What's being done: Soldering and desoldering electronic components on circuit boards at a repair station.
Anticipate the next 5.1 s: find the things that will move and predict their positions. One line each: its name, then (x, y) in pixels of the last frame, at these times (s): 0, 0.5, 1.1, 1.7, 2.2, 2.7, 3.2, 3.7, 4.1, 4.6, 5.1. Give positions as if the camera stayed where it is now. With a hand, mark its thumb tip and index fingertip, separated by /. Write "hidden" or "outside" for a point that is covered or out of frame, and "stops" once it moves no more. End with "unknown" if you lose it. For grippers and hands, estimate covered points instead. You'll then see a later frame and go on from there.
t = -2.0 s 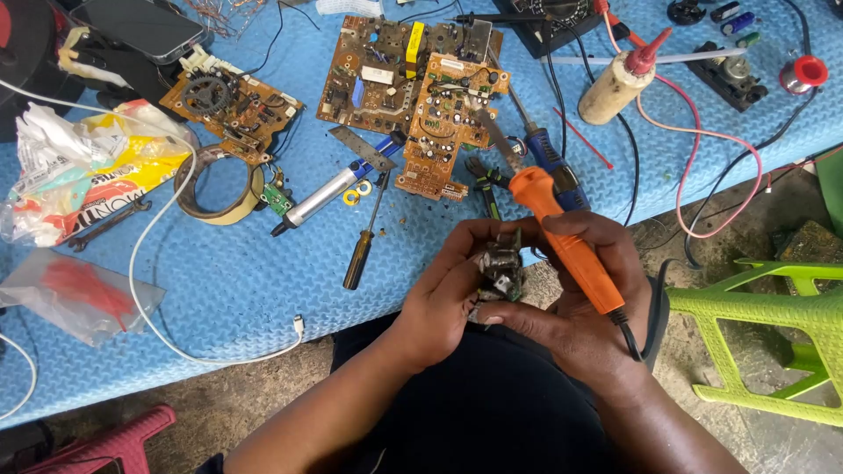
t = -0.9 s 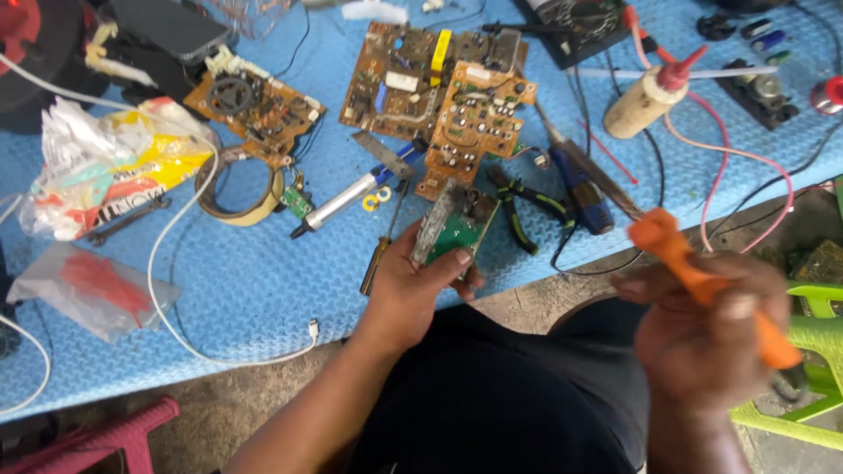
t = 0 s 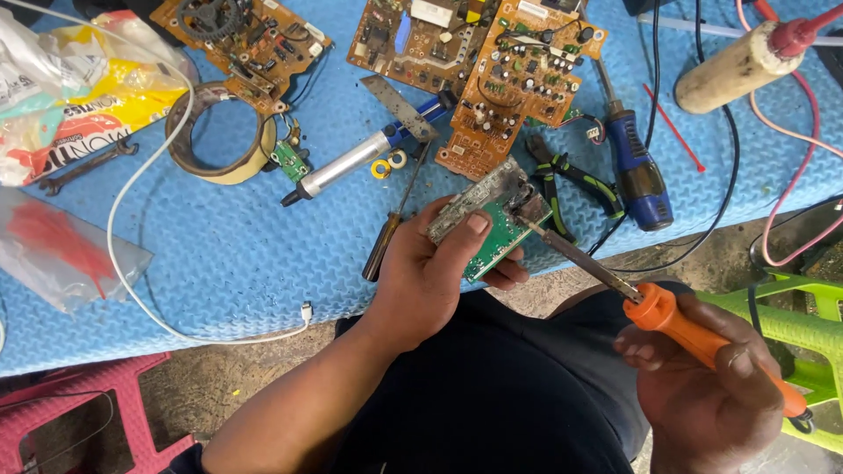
orange-handled soldering iron: (656, 311) (650, 310) (637, 315) (622, 323) (616, 325) (613, 315) (606, 310) (600, 308) (600, 310) (605, 311) (621, 317)
left hand: (485, 220)/(506, 238) (484, 222)/(494, 218) (483, 227)/(485, 204) (480, 223)/(460, 185) (486, 224)/(515, 252) (481, 226)/(489, 241) (481, 228)/(474, 199) (476, 228)/(463, 195) (477, 225)/(476, 238) (478, 228)/(466, 266) (482, 230)/(495, 240)
right hand: (730, 357)/(689, 303) (722, 355)/(684, 301) (696, 372)/(672, 316) (666, 378)/(662, 334) (669, 393)/(662, 353) (680, 362)/(646, 319) (675, 356)/(636, 314) (664, 351)/(629, 311) (667, 358)/(632, 314) (671, 353)/(637, 314) (692, 359)/(652, 320)

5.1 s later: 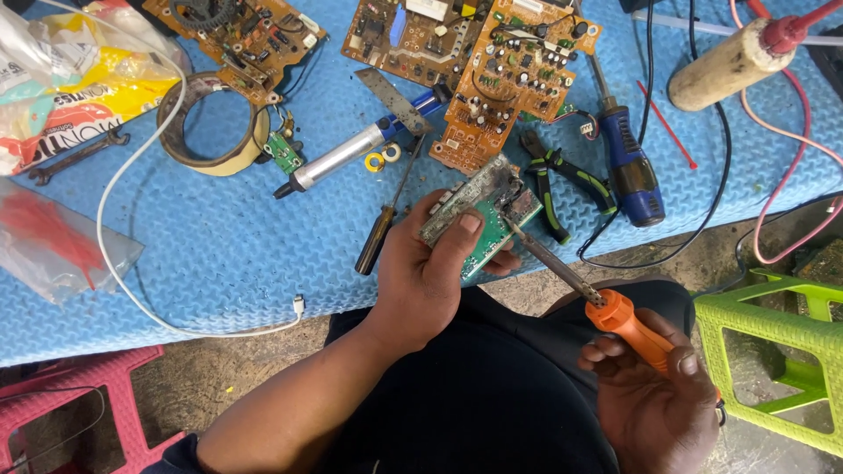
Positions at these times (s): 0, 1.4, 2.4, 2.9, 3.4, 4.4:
orange-handled soldering iron: (615, 315) (616, 316) (612, 318) (635, 313) (647, 298) (726, 220)
green circuit board with metal heatsink: (482, 215) (483, 220) (483, 216) (482, 209) (482, 198) (598, 281)
left hand: (477, 224)/(490, 235) (478, 224)/(485, 209) (475, 227)/(443, 182) (473, 224)/(436, 179) (482, 217)/(485, 183) (583, 318)/(579, 266)
right hand: (685, 356)/(645, 318) (686, 358)/(649, 317) (680, 368)/(650, 322) (696, 376)/(675, 323) (712, 375)/(700, 332) (632, 336)/(748, 271)

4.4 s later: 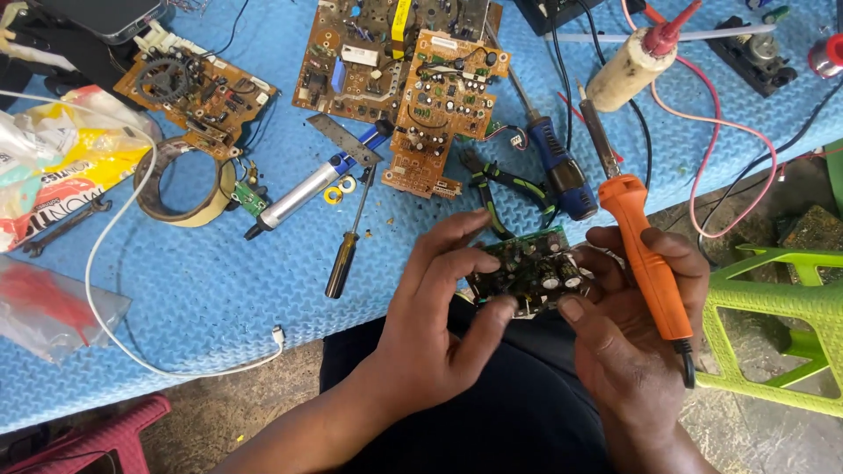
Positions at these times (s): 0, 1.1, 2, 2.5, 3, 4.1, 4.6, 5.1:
orange-handled soldering iron: (626, 204) (628, 228) (588, 308) (537, 296) (530, 295) (519, 302) stops
green circuit board with metal heatsink: (524, 273) (519, 281) (400, 242) (394, 234) (388, 233) (390, 226) (394, 219) (381, 226)
left hand: (505, 306)/(499, 261) (522, 330)/(497, 241) (334, 207)/(425, 180) (351, 214)/(407, 193) (349, 218)/(424, 187) (359, 228)/(389, 215) (350, 240)/(397, 205) (309, 225)/(403, 174)
right hand: (568, 319)/(654, 246) (535, 351)/(637, 290) (664, 357)/(624, 297) (602, 332)/(567, 288) (593, 329)/(561, 286) (581, 330)/(540, 294) (586, 339)/(570, 306) (583, 359)/(572, 309)

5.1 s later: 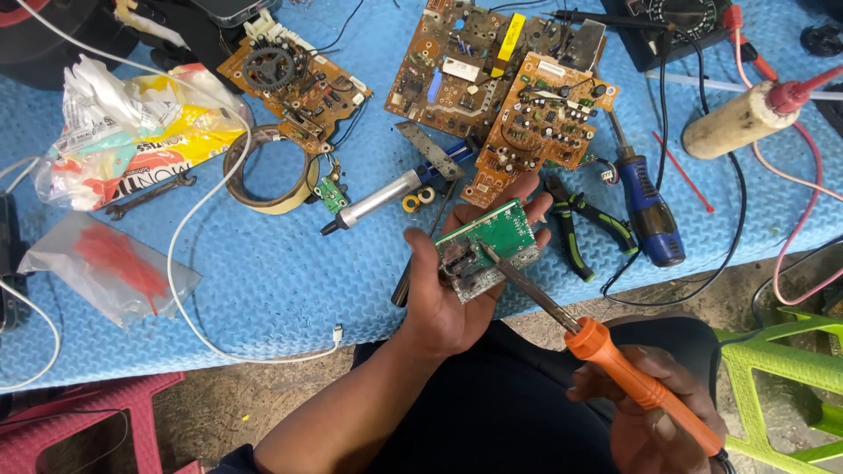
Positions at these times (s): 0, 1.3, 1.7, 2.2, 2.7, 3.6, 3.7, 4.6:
green circuit board with metal heatsink: (486, 249) (491, 245) (491, 244) (492, 243) (492, 240) (497, 236) stops
left hand: (415, 237)/(514, 200) (434, 240)/(495, 219) (436, 239)/(487, 230) (438, 241)/(488, 229) (433, 238)/(500, 214) (437, 223)/(481, 217) (439, 224)/(481, 216) (443, 221)/(477, 227)
right hand: (657, 414)/(645, 358) (654, 397)/(627, 345) (645, 399)/(623, 348) stops

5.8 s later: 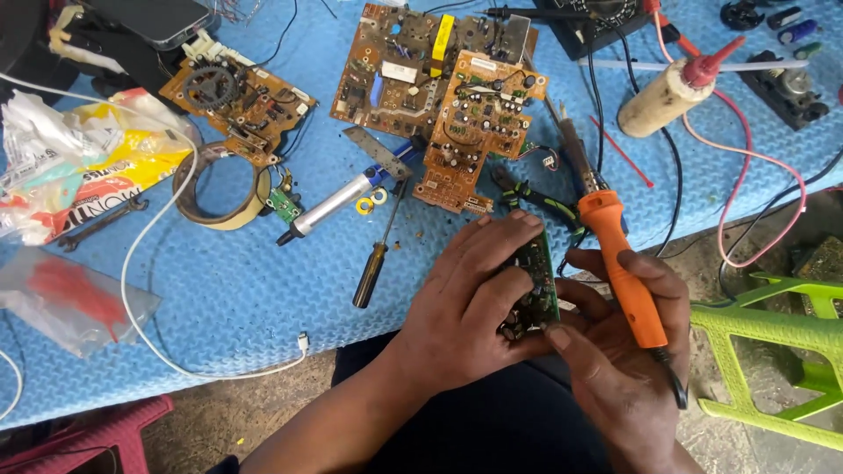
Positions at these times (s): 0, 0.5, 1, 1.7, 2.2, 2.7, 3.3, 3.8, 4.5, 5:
orange-handled soldering iron: (605, 219) (630, 219) (622, 222) (647, 217) (626, 234) (629, 228) (616, 228) (602, 228) (616, 239) (601, 247)
green circuit board with metal heatsink: (529, 279) (532, 286) (533, 292) (533, 285) (530, 286) (537, 293) (555, 302) (534, 289) (537, 282) (537, 290)
left hand: (569, 341)/(525, 286) (559, 319)/(541, 216) (546, 320)/(549, 225) (537, 293)/(531, 209) (510, 275)/(514, 213) (539, 312)/(528, 244) (540, 313)/(553, 270) (544, 312)/(537, 250) (523, 302)/(534, 272) (517, 294)/(516, 279)
right hand: (558, 338)/(627, 266) (580, 329)/(652, 262) (570, 332)/(642, 260) (597, 317)/(673, 253) (545, 373)/(636, 304) (558, 338)/(645, 285) (571, 328)/(634, 284) (558, 329)/(618, 283) (551, 339)/(628, 304) (536, 345)/(609, 318)

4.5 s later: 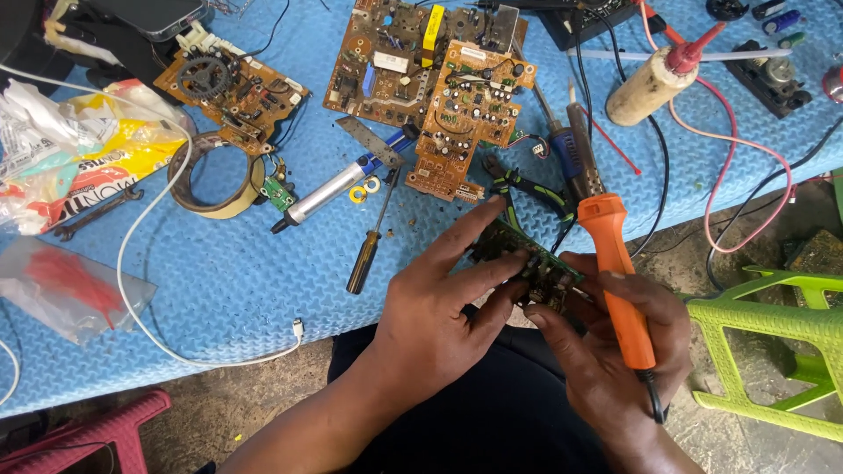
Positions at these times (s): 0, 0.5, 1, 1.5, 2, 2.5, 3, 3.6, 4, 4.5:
orange-handled soldering iron: (603, 222) (589, 230) (585, 237) (624, 240) (631, 295) (634, 299) (632, 304) (621, 306) (622, 314) (617, 326)
green circuit board with metal heatsink: (527, 266) (526, 273) (520, 268) (482, 248) (444, 237) (458, 224) (473, 240) stops
left hand: (513, 285)/(523, 255) (507, 277)/(506, 262) (507, 274)/(503, 253) (464, 261)/(467, 252) (412, 241)/(430, 219) (431, 231)/(445, 211) (440, 246)/(462, 229) stops
right hand: (541, 322)/(616, 286) (527, 328)/(596, 298) (517, 324)/(583, 306) (660, 344)/(651, 302) (718, 345)/(675, 292) (719, 330)/(672, 282) (716, 328)/(666, 293) (705, 325)/(658, 296) (703, 341)/(663, 310) (693, 359)/(659, 326)

